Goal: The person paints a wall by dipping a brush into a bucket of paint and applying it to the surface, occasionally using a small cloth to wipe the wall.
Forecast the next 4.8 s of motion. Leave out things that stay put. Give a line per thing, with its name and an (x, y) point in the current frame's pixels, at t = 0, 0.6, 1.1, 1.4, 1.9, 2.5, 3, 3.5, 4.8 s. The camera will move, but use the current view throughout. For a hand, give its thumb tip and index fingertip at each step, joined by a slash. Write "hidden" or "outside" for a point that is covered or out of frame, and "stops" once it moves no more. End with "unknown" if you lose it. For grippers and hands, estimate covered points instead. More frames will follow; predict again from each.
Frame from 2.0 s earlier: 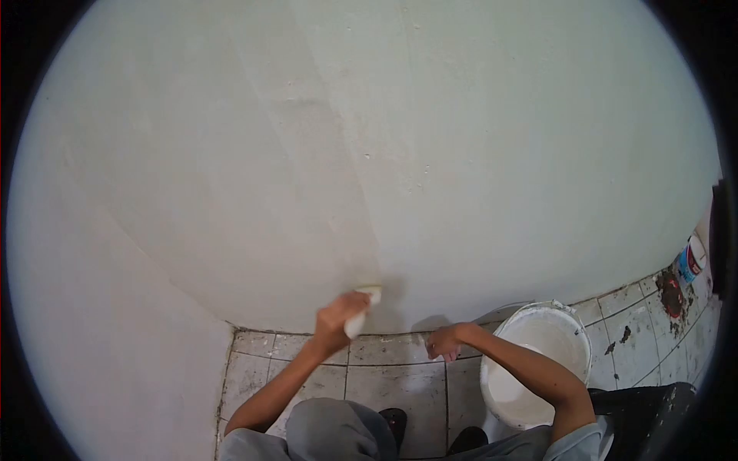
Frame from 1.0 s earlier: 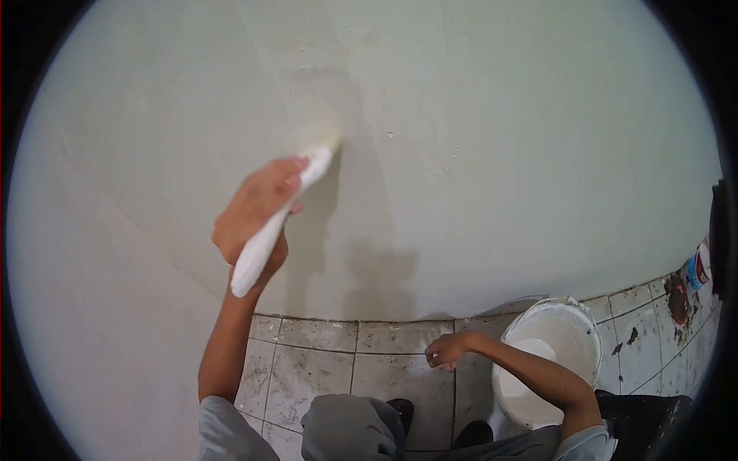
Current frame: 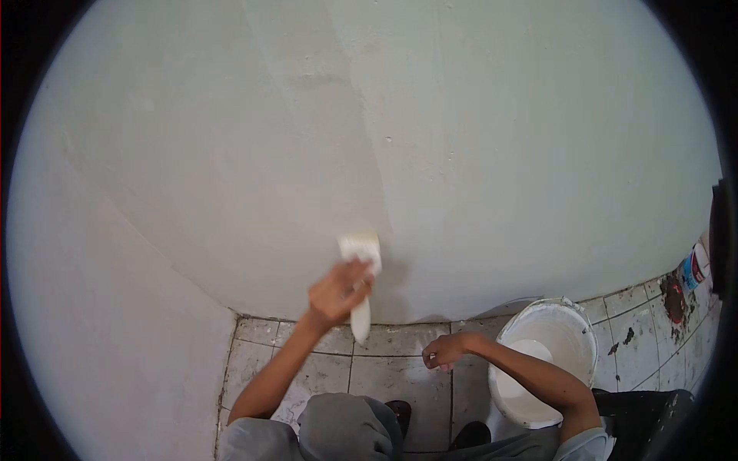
white paintbrush: (361, 274) (338, 224) (326, 221) (375, 271) (336, 205) (349, 226) (394, 294) (391, 293) (380, 265)
left hand: (366, 282)/(368, 277) (344, 239)/(348, 231) (328, 222)/(332, 209) (374, 282)/(381, 278) (348, 214)/(347, 202) (359, 229)/(362, 214) (395, 297)/(398, 286) (393, 299)/(399, 294) (381, 276)/(389, 270)

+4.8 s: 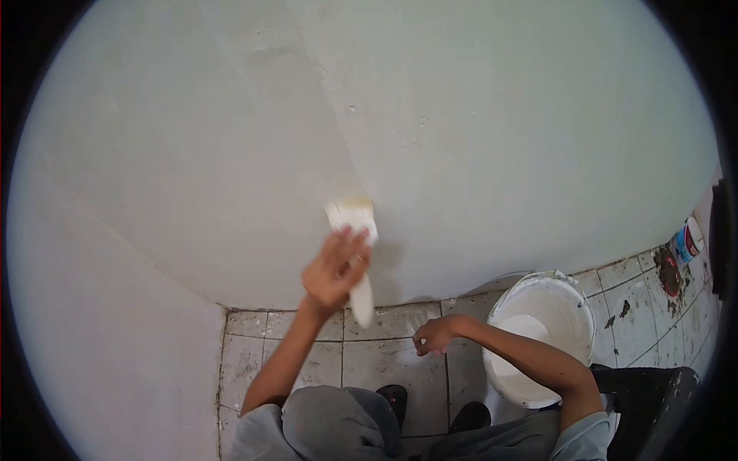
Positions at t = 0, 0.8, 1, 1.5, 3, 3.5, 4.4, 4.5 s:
white paintbrush: (356, 245) (512, 285) (540, 296) (527, 327) (533, 320) (500, 330) (480, 318) (479, 319)
left hand: (359, 257)/(365, 250) (501, 300)/(507, 292) (532, 304)/(537, 291) (482, 318)/(486, 316) (505, 324)/(505, 307) (504, 326)/(499, 322) (478, 312)/(476, 319) (476, 312)/(475, 320)
right hand: (417, 356)/(424, 352) (509, 296)/(518, 278) (549, 300)/(555, 287) (538, 327)/(545, 319) (548, 306)/(551, 297) (498, 303)/(498, 292) (507, 294)/(504, 285) (508, 293)/(506, 285)

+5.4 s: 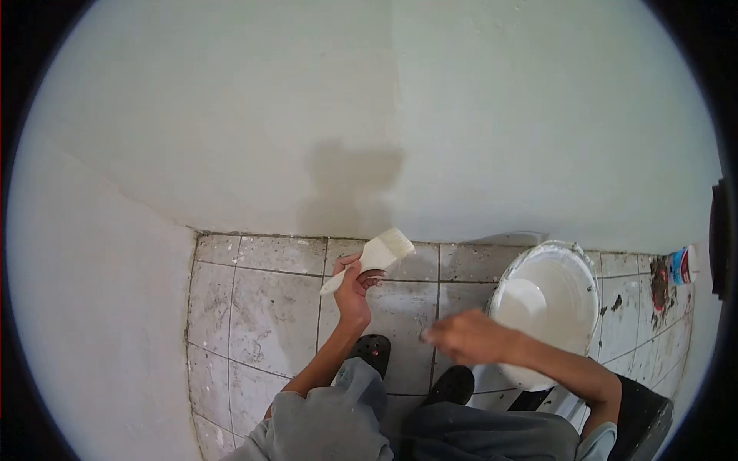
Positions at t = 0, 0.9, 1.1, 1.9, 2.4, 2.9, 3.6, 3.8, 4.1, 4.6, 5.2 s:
white paintbrush: (371, 258) (365, 243) (361, 229) (339, 244) (351, 215) (375, 251) (366, 231) (370, 252) (349, 215) (373, 256) (356, 229)
left hand: (355, 263)/(361, 254) (371, 255)/(371, 246) (365, 246)/(365, 234) (339, 264)/(326, 241) (355, 234)/(358, 224) (379, 262)/(383, 250) (371, 239)/(374, 234) (374, 258)/(377, 250) (357, 225)/(357, 215) (374, 264)/(381, 253) (361, 242)/(364, 232)
right hand: (445, 346)/(429, 337) (438, 370)/(422, 361) (440, 369)/(423, 360) (437, 362)/(422, 353) (435, 356)/(420, 345) (436, 350)/(423, 338) (445, 347)/(429, 337) stops

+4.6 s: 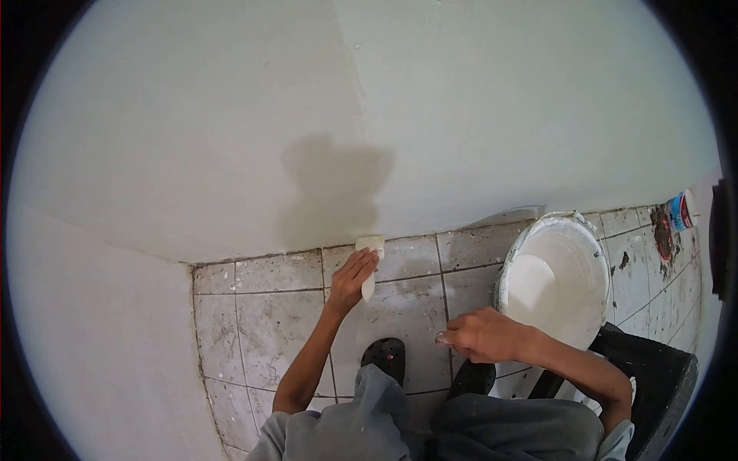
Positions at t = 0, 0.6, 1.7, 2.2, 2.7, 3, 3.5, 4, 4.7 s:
white paintbrush: (369, 262) (345, 239) (353, 265) (340, 258) (329, 255) (340, 260) (347, 264) (347, 236) (373, 259)
left hand: (372, 269)/(377, 257) (353, 252)/(354, 242) (357, 273)/(361, 259) (343, 262)/(349, 248) (329, 261)/(336, 244) (337, 268)/(347, 253) (345, 267)/(354, 254) (353, 237)/(358, 224) (375, 265)/(380, 253)

